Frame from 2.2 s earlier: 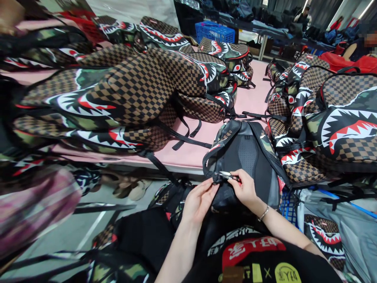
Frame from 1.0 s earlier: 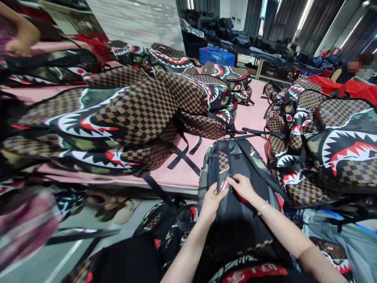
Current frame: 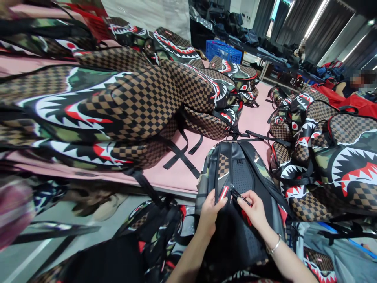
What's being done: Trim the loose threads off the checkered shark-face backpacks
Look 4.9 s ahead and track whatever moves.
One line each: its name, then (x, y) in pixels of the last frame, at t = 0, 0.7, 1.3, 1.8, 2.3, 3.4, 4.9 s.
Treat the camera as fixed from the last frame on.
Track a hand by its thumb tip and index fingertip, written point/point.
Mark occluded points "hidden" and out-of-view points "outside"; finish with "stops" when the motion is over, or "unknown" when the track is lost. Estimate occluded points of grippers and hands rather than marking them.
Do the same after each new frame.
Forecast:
checkered shark-face backpack with black padded back: (237, 204) (233, 207) (234, 208) (233, 203) (234, 203) (230, 208) (227, 203)
small black thread snips: (239, 197) (236, 192) (233, 176) (232, 174) (230, 174) (222, 173) (217, 180)
left hand: (228, 198)/(225, 188) (225, 199)/(222, 188) (219, 204)/(218, 189) (216, 204)/(218, 189) (218, 204)/(220, 189) (213, 204)/(217, 192) (208, 203)/(214, 192)
right hand: (238, 200)/(240, 201) (233, 195)/(235, 195) (234, 180)/(235, 176) (231, 180)/(231, 175) (229, 181)/(230, 177) (220, 182)/(222, 176) (216, 186)/(216, 182)

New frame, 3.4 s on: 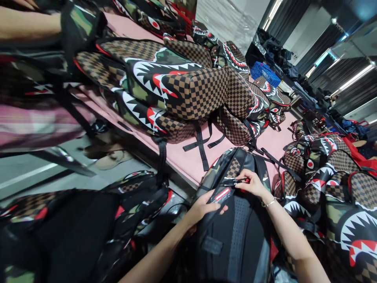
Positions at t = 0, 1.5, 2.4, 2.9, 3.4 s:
checkered shark-face backpack with black padded back: (234, 218) (235, 211) (232, 222) (230, 226) (231, 231)
small black thread snips: (239, 180) (233, 184) (234, 205) (234, 212) (230, 212)
left hand: (222, 206)/(226, 195) (218, 202)/(224, 194) (209, 188)/(228, 193) (210, 190)/(229, 194) (212, 192)/(232, 194)
right hand: (235, 188)/(237, 182) (231, 189)/(231, 186) (235, 208)/(236, 204) (235, 216)/(236, 214) (234, 220)/(231, 221)

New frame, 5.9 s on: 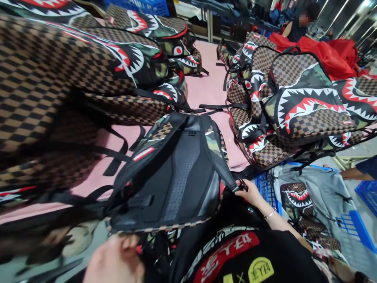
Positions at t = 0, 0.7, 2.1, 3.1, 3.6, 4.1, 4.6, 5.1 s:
small black thread snips: (243, 186) (225, 189) (219, 188) (217, 187) (215, 175) (231, 177) (226, 200) (220, 220)
left hand: (138, 226)/(130, 233) (207, 204)/(203, 196) (203, 199)/(203, 201) (206, 186)/(205, 179) (196, 179)/(199, 181) (184, 183)/(184, 189) (213, 189)/(202, 195) (193, 180)/(196, 180)
right hand: (236, 186)/(238, 182) (213, 197)/(211, 199) (221, 191)/(218, 190) (209, 200)/(208, 191) (216, 178)/(215, 174) (226, 182)/(223, 178) (217, 208)/(220, 202) (221, 218)/(214, 220)

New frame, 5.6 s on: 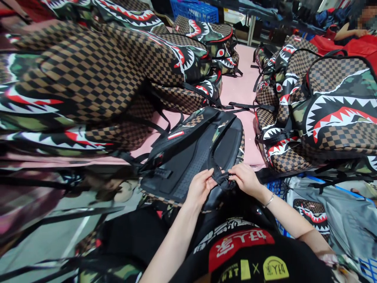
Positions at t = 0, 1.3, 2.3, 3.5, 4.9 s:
left hand: (215, 171)/(219, 169) (216, 171)/(220, 171) (217, 171)/(218, 172) (217, 167)/(212, 169) (212, 171)/(209, 171)

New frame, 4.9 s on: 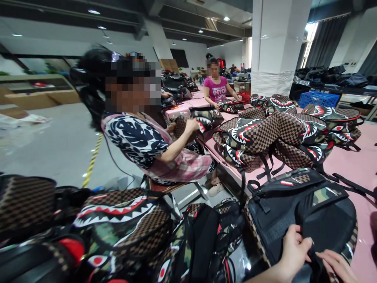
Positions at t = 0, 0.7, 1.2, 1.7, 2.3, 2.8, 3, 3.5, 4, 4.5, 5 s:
checkered shark-face backpack with black padded back: (303, 220) (300, 216) (300, 210) (307, 211) (308, 212) (309, 213) (311, 214) (305, 212) (312, 214) (313, 216) (308, 213)
small black thread snips: hidden hidden (339, 244) (341, 252) (349, 282) (344, 277) (347, 274) outside (342, 272) (340, 264) (339, 277)
left hand: (313, 239)/(304, 233) (333, 278)/(320, 257) (326, 261)/(323, 251) (331, 262)/(324, 256) (332, 269)/(328, 262) (332, 271)/(329, 264) (332, 266)/(329, 262) (321, 257)/(327, 257) (330, 261)/(331, 261) (341, 274)/(335, 277) (326, 259)/(329, 258)

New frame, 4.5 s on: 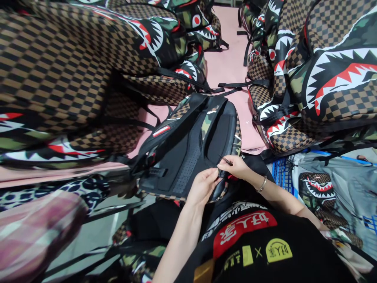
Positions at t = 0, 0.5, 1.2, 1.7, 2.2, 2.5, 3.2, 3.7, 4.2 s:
small black thread snips: (227, 161) (227, 170) (234, 164) (226, 170) (227, 163) (230, 160) (232, 158) (230, 165) (230, 164)
left hand: (222, 172)/(223, 174) (218, 167)/(220, 164) (218, 170)/(219, 167) stops
right hand: (217, 165)/(223, 169) (231, 172)/(229, 172) (231, 167)/(230, 162) (221, 171)/(221, 170) (221, 165)/(222, 167) (222, 163)/(222, 164) (229, 160)/(227, 156) (231, 167)/(231, 163) (234, 165)/(232, 162)

